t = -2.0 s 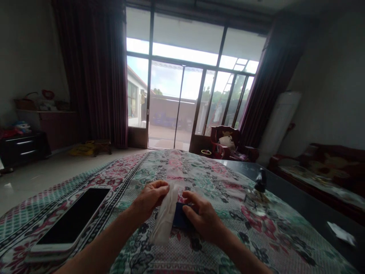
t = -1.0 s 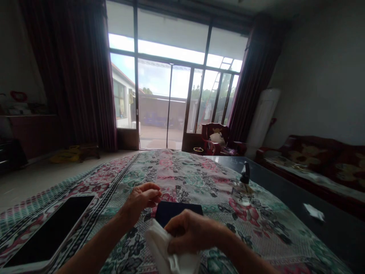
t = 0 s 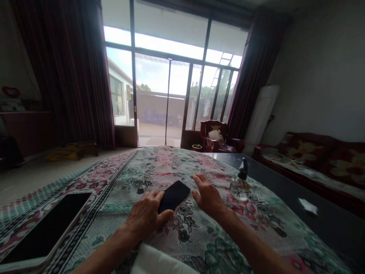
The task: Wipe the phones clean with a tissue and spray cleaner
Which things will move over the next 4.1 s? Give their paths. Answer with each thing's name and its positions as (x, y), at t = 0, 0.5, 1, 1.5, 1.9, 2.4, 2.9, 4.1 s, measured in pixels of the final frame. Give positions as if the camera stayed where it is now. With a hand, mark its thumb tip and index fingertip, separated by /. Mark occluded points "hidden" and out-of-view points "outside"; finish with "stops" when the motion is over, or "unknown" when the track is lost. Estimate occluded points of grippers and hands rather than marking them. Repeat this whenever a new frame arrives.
dark blue phone: (173, 198) (171, 195) (177, 193) (177, 193) (177, 193) (179, 193) (211, 190) (214, 188)
left hand: (170, 213)/(168, 195) (166, 203)/(171, 197) (172, 211)/(176, 198) (169, 212)/(175, 201) (160, 202)/(166, 194) (158, 202)/(162, 193) (156, 200)/(157, 189) (157, 199)/(158, 190)
right hand: (194, 195)/(188, 179) (181, 198)/(178, 193) (174, 203)/(181, 190) (173, 208)/(182, 188) (175, 206)/(182, 189) (177, 205)/(185, 187) (209, 197)/(215, 185) (213, 197)/(214, 187)

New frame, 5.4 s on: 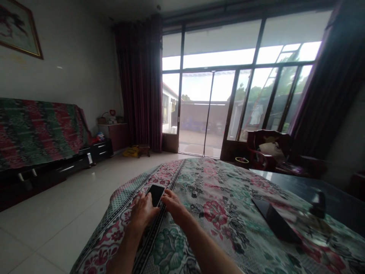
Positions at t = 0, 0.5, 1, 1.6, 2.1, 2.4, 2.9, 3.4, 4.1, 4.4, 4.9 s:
white tissue: (221, 266) (221, 266) (221, 266) (221, 266) (221, 266) outside (217, 229) (203, 224) (207, 236) (226, 220) (217, 221)
white phone with black screen: (152, 198) (171, 196) (219, 220) (218, 221) (219, 219) (218, 219) (220, 218) (215, 217) (219, 221) (217, 223) (214, 222)
left hand: (156, 207)/(153, 194) (169, 210)/(171, 190) (206, 232)/(219, 213) (207, 228)/(217, 210) (224, 249)/(232, 236) (223, 261)/(232, 265) (208, 211)/(212, 205) (198, 199)/(199, 201) (198, 216)/(205, 205) (197, 223)/(204, 205) (201, 233)/(201, 207)
right hand: (160, 196)/(160, 190) (180, 193)/(183, 188) (237, 232)/(231, 221) (232, 237)/(224, 214) (232, 236)/(226, 212) (236, 240)/(228, 212) (244, 227)/(234, 207) (216, 241)/(213, 224) (219, 243)/(215, 234) (231, 232)/(226, 216) (222, 231)/(214, 217)

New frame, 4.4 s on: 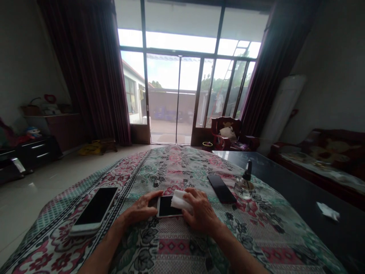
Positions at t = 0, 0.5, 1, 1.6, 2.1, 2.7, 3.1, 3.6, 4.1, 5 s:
white tissue: (181, 201) (174, 204) (163, 206) (183, 201) (175, 208) (177, 207) (184, 205) (178, 207) (188, 204) (185, 203)
left hand: (155, 211)/(164, 192) (159, 220)/(162, 194) (158, 218)/(161, 195) (160, 219)/(162, 195) (158, 218)/(163, 196) (159, 218)/(163, 197) (159, 218)/(162, 196) (159, 218)/(163, 196) (160, 219)/(162, 195) (161, 215)/(164, 193)
right hand: (185, 210)/(181, 198) (177, 212)/(172, 200) (165, 214)/(162, 203) (183, 204)/(180, 198) (164, 213)/(159, 205) (162, 214)/(158, 205) (175, 205)/(171, 202) (169, 208)/(164, 202) (188, 206)/(182, 197) (184, 203)/(179, 201)

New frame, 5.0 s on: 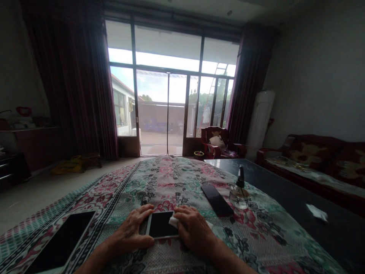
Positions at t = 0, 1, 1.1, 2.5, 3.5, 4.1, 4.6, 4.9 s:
white tissue: (178, 221) (173, 232) (175, 232) (166, 233) (179, 221) (162, 235) (156, 226) (160, 238)
right hand: (177, 222)/(171, 220) (169, 240)/(158, 232) (176, 239)/(165, 231) (158, 240)/(152, 229) (176, 219)/(173, 221) (158, 243)/(149, 233) (157, 231)/(151, 220) (162, 248)/(151, 235)

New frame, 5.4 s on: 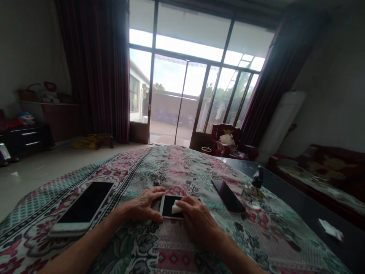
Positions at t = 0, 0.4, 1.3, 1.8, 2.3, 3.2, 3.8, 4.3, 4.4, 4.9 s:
white tissue: (179, 207) (167, 206) (170, 211) (181, 217) (183, 218) (186, 217) (186, 215) stops
right hand: (183, 212)/(173, 205) (173, 210)/(163, 206) (176, 214)/(163, 213) (172, 228)/(163, 227) (172, 224)/(164, 223) (174, 224)/(164, 221) (172, 221)/(164, 219) (172, 220)/(164, 218) (170, 220)/(164, 218) (168, 220)/(162, 218)

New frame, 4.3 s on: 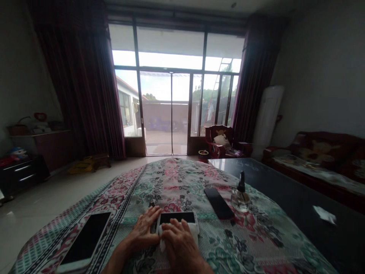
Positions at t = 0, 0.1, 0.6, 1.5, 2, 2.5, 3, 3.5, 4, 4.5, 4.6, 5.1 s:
white tissue: (179, 232) (179, 233) (179, 231) (180, 228) (195, 226) (182, 232) (188, 232) (200, 231) (185, 232) (198, 228) (197, 227) (182, 229)
right hand: (166, 240)/(160, 240) (166, 240)/(160, 239) (165, 240)/(159, 239) (163, 229)/(157, 221) (186, 224)/(179, 216) (169, 234)/(162, 225) (176, 233)/(170, 226) (184, 226)/(180, 217) (162, 236)/(160, 224) (184, 220)/(180, 212) (184, 222)/(180, 213) (165, 232)/(160, 220)

